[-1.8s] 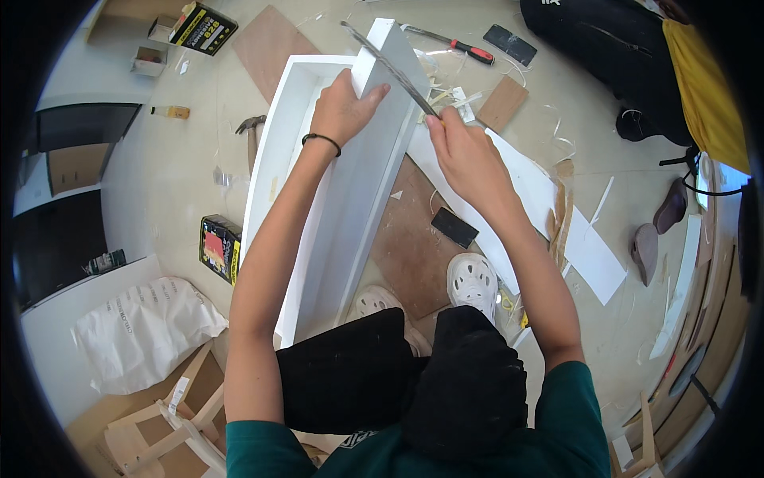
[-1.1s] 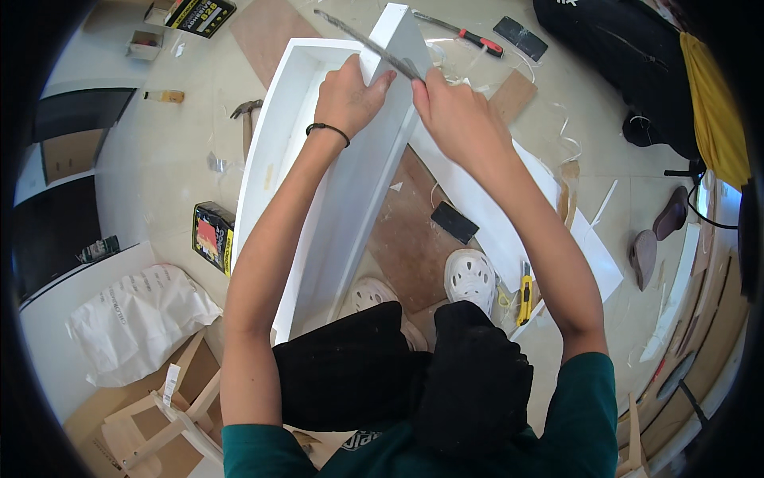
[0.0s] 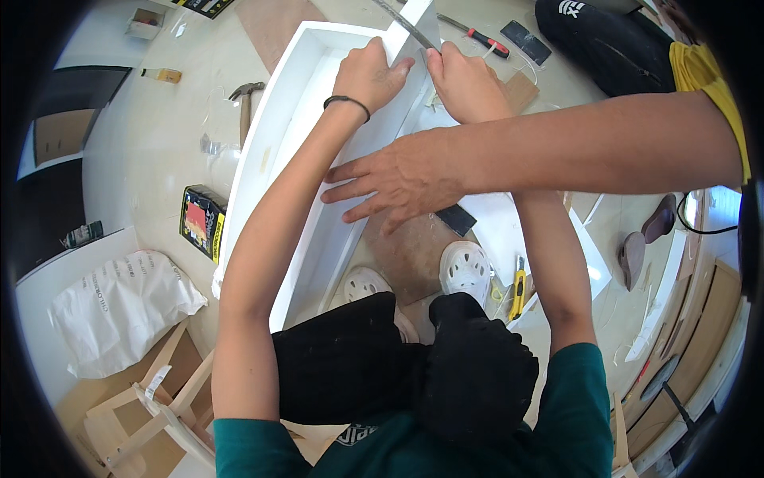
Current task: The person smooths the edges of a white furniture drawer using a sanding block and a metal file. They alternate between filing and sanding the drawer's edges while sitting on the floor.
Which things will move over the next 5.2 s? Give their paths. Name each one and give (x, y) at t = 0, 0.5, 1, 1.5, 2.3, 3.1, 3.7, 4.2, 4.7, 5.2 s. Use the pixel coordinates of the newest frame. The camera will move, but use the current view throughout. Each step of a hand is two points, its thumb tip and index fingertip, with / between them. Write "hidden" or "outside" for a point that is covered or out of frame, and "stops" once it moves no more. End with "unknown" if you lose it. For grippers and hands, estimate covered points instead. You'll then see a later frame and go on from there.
long metal file: (408, 26) (488, 42) (499, 200) (453, 138) (422, 8) (407, 25) outside (462, 88) (450, 78) (458, 102)
left hand: (413, 65)/(377, 65) (410, 38)/(381, 43) (329, 187)/(327, 161) (364, 124)/(343, 111) (412, 63)/(381, 62) (409, 64)/(385, 61) (402, 63)/(382, 51) (417, 14)/(406, 14) (418, 15)/(412, 19) (420, 3)/(426, 3)
right hand: (429, 64)/(445, 78) (491, 104)/(490, 105) (496, 222)/(495, 224) (462, 191)/(460, 192) (441, 59)/(453, 69) (435, 66)/(449, 78) (440, 40)/(445, 52) (470, 135)/(459, 140) (457, 123)/(445, 127) (467, 145)/(458, 148)

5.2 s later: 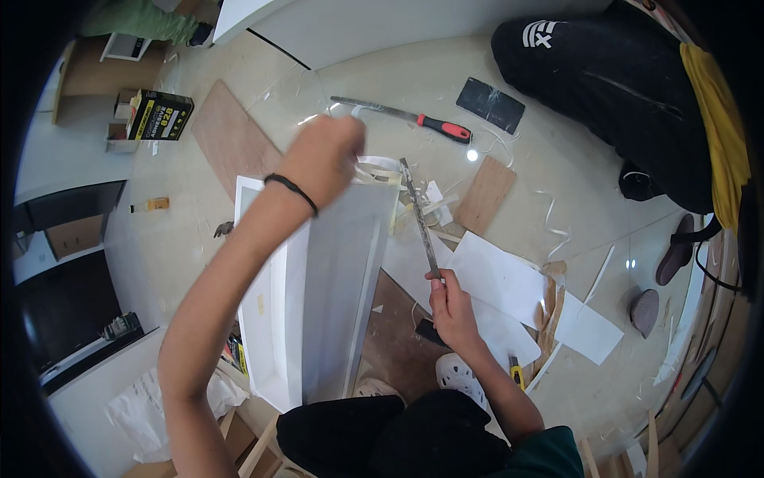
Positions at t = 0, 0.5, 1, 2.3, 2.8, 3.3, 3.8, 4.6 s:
long metal file: (421, 223) (409, 213) (323, 222) (310, 217) (317, 201) (312, 218) (307, 257) (327, 200)
left hand: (334, 138)/(342, 132) (317, 199)/(304, 171) (334, 220)/(310, 213) (348, 228)/(322, 210) (339, 250)/(315, 223) (340, 265)/(318, 242) stops
right hand: (435, 280)/(429, 277) (430, 283)/(421, 277) (378, 278)/(397, 275) (355, 264)/(378, 258) (353, 249)/(378, 241) (350, 259)/(379, 252) (352, 294)/(376, 287) (353, 248)/(378, 240)

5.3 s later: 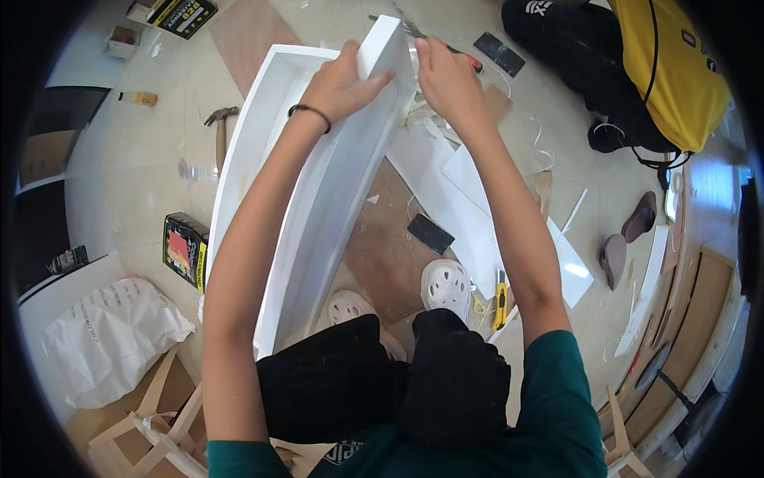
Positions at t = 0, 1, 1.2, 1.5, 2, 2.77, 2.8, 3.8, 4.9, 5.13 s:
long metal file: (408, 24) (398, 23) (395, 22) (396, 18) (392, 36) (403, 27) (404, 28) (402, 29) (428, 22) (406, 28)
left hand: (387, 77)/(358, 59) (400, 46)/(377, 45) (400, 43)/(377, 43) (401, 44)/(376, 43) (400, 47)/(377, 43) (404, 63)/(377, 51) (402, 64)/(375, 51) (397, 71)/(379, 57) (402, 57)/(379, 48) (408, 42)/(383, 43)
right hand: (420, 43)/(426, 58) (413, 58)/(425, 76) (411, 53)/(422, 73) (411, 41)/(422, 60) (420, 73)/(431, 91) (420, 66)/(433, 84) (420, 66)/(432, 84) (415, 62)/(429, 82) (437, 53)/(441, 71) (427, 64)/(436, 84)

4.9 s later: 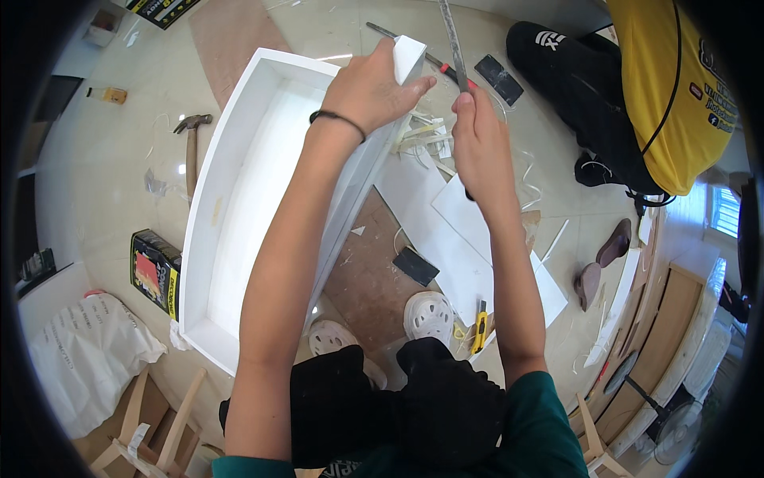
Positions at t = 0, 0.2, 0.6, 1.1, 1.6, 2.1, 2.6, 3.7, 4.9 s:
long metal file: (456, 50) (431, 54) (433, 41) (426, 43) (439, 41) (433, 49) (435, 58) (448, 67) (411, 70)
left hand: (418, 84)/(390, 68) (427, 68)/(395, 62) (429, 62)/(394, 64) (424, 69)/(396, 64) (427, 64)/(396, 64) (425, 66)/(394, 65) (423, 68)/(394, 65) (428, 38)/(412, 42) (400, 93)/(387, 39)
right hand: (462, 90)/(459, 106) (451, 102)/(453, 122) (447, 79)/(451, 98) (443, 81)/(445, 100) (451, 79)/(452, 95) (454, 89)/(455, 107) (454, 99)/(456, 115) (461, 122)/(454, 130) (431, 119)/(428, 131)

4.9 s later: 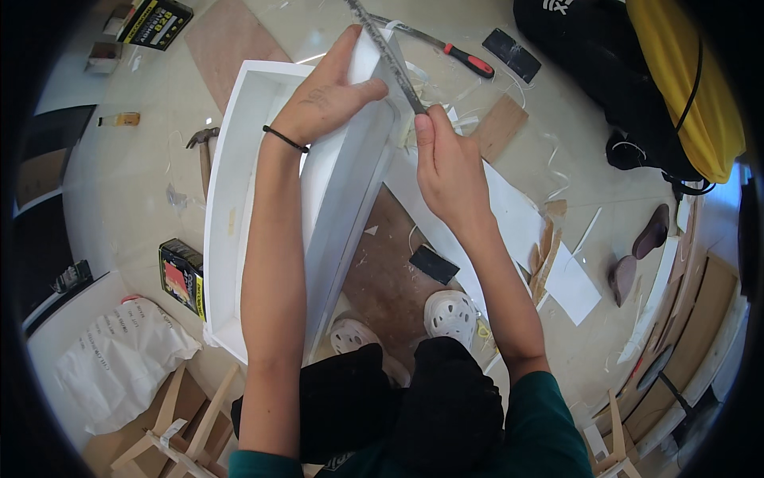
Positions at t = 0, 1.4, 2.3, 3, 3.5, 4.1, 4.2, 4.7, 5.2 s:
long metal file: (392, 60) (377, 67) (354, 98) (330, 147) (414, 61) (361, 125) (376, 96) (323, 217) (319, 168)
left hand: (383, 87)/(366, 30) (382, 99)/(359, 32) (330, 231)/(293, 233) (327, 232)/(289, 235) (336, 227)/(298, 232) (320, 255)/(284, 229) (323, 256)/(285, 229) (302, 244)/(283, 225) (314, 284)/(286, 226)
right hand: (420, 112)/(423, 124) (415, 121)/(423, 128) (397, 142)/(406, 145) (395, 181)/(404, 172) (413, 119)/(421, 117) (387, 172)/(402, 170) (389, 166)/(402, 163) (381, 257)/(395, 247) (373, 244)/(389, 238)

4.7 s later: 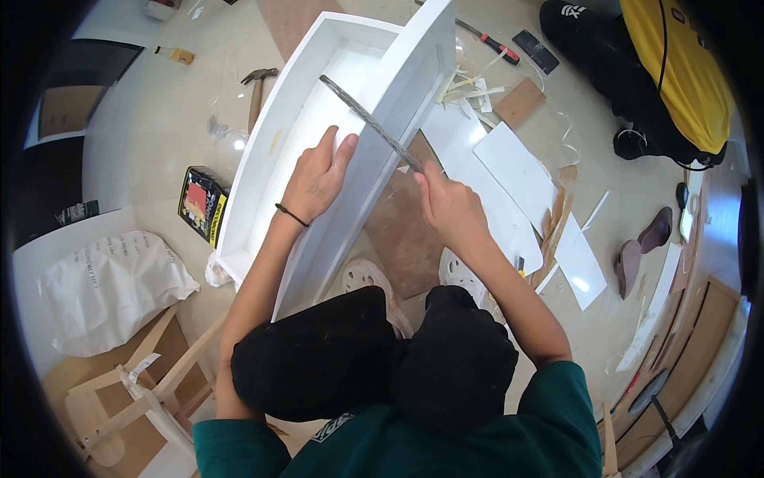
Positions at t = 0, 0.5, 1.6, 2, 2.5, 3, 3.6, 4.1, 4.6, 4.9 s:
long metal file: (374, 124) (381, 81) (359, 136) (412, 74) (348, 198) (357, 203) (358, 186) (362, 174) (511, 215) (499, 213)
left hand: (354, 134)/(333, 133) (350, 188)/(331, 141) (331, 222)/(315, 181) (342, 200)/(325, 176) (304, 272)/(296, 236) (318, 252)/(309, 224) (308, 273)/(304, 244) (319, 241)/(304, 232) (299, 276)/(290, 253) (319, 224)/(302, 211)
right hand: (419, 165)/(430, 164) (414, 150)/(427, 153) (395, 205)/(410, 207) (422, 123)/(435, 127) (396, 243)/(404, 237) (395, 251)/(405, 248) (383, 253)/(395, 251) (387, 240)/(400, 235) (487, 251)/(497, 244) (489, 250)/(499, 245)

